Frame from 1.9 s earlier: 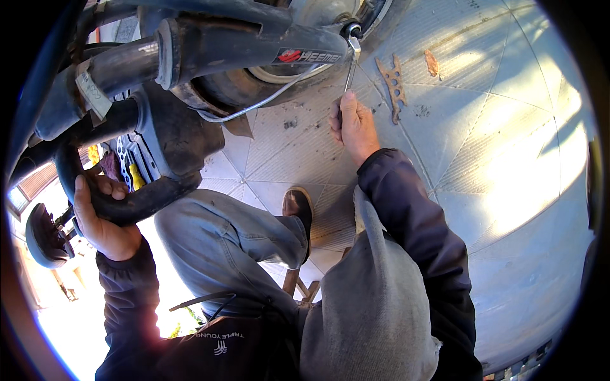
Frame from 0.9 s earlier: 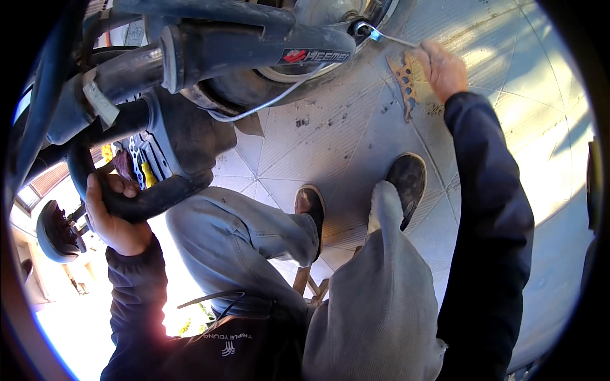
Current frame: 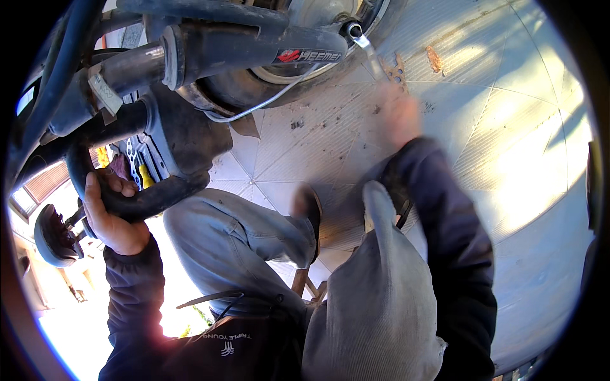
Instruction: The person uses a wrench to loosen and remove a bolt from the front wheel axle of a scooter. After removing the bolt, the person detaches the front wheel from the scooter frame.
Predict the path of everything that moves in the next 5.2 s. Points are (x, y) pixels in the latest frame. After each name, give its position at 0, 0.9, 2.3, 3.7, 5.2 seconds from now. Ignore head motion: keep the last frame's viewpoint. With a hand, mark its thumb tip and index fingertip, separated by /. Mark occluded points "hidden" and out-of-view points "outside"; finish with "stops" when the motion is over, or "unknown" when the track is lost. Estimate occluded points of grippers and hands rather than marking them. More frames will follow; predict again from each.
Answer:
silver offset ring wrench: (375, 63) (358, 64) (384, 48) (439, 70) (356, 72)
right hand: (377, 86)/(379, 98) (350, 94)/(346, 109) (394, 64)/(397, 63) (470, 87)/(467, 100) (350, 101)/(344, 121)

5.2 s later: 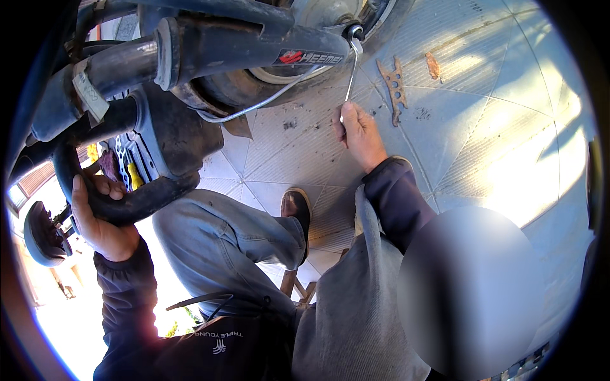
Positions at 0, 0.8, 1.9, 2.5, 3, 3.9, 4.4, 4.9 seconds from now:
silver offset ring wrench: (353, 74) (381, 61) (356, 74) (362, 73) (369, 70) (354, 79) (338, 88) (346, 88)
right hand: (346, 104)/(338, 124) (386, 85)/(386, 89) (361, 109)/(361, 113) (358, 109)/(355, 134) (368, 93)/(368, 95) (306, 76)/(314, 64) (290, 153)/(302, 135) (337, 124)/(368, 85)

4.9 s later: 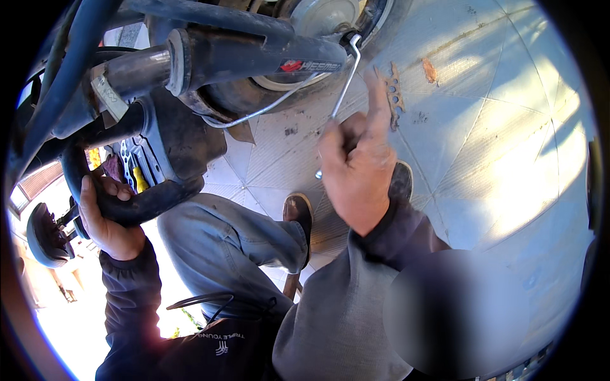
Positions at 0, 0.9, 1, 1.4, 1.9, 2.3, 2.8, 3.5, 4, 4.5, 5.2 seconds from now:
silver offset ring wrench: (343, 93) (411, 22) (411, 22) (411, 24) (414, 37) (415, 59) (376, 102) (426, 120) (407, 132) (393, 118) (425, 138)
right hand: (335, 128)/(364, 90) (412, 26)/(427, 39) (409, 27)/(423, 37) (405, 36)/(416, 42) (414, 54)/(418, 57) (411, 81)/(406, 81) (375, 117)/(364, 112) (453, 129)/(434, 122) (416, 155)/(411, 152) (398, 143)/(391, 145) (436, 143)/(430, 133)

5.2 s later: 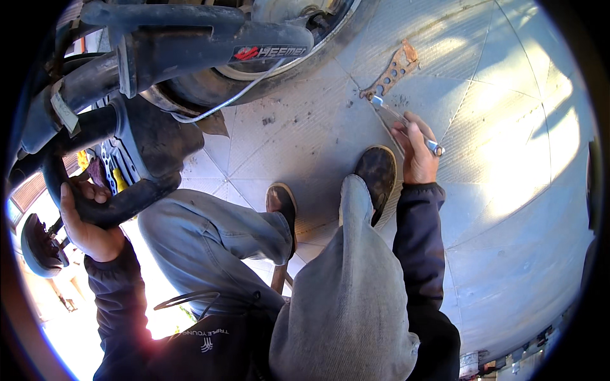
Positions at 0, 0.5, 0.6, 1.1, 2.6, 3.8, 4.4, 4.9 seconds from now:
silver offset ring wrench: (403, 121) (413, 143) (405, 141) (384, 116) (365, 31) (342, 61) (329, 68) (316, 75)
right hand: (416, 126)/(409, 116) (440, 162)/(433, 151) (426, 169)/(422, 159) (392, 141)/(387, 156) (382, 45)/(392, 42) (349, 85)/(351, 84) (329, 97)/(333, 108) (320, 99)/(316, 134)

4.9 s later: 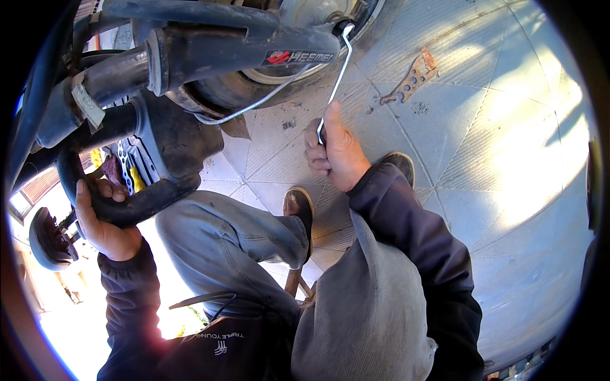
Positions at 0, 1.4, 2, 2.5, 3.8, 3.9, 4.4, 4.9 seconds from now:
silver offset ring wrench: (338, 81) (334, 71) (334, 74) (378, 52) (265, 62) (328, 55) (327, 86) (364, 67)
right hand: (342, 105)/(338, 139) (323, 96)/(324, 111) (337, 100)/(338, 113) (386, 73)/(392, 70) (275, 50)/(284, 34) (273, 108)/(270, 96) (296, 155)/(299, 139) (365, 101)/(374, 99)

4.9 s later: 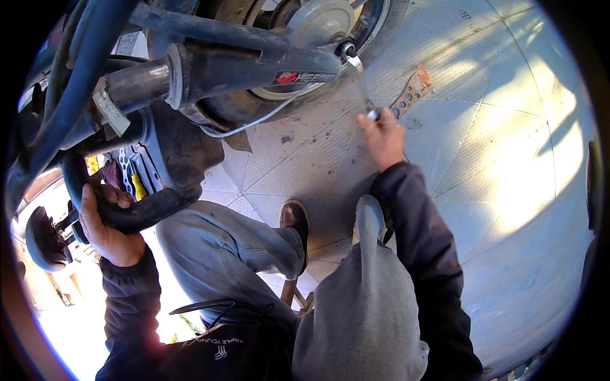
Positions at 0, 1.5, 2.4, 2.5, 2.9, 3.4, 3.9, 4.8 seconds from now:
silver offset ring wrench: (362, 84) (336, 100) (352, 94) (358, 89) (390, 46) (391, 92) (364, 97) (364, 81)
right hand: (363, 117)/(371, 115) (304, 166)/(300, 144) (341, 130)/(343, 127) (357, 115)/(360, 111) (419, 46)/(428, 44) (386, 119)/(398, 128) (351, 137)/(353, 144) (356, 100)/(373, 107)

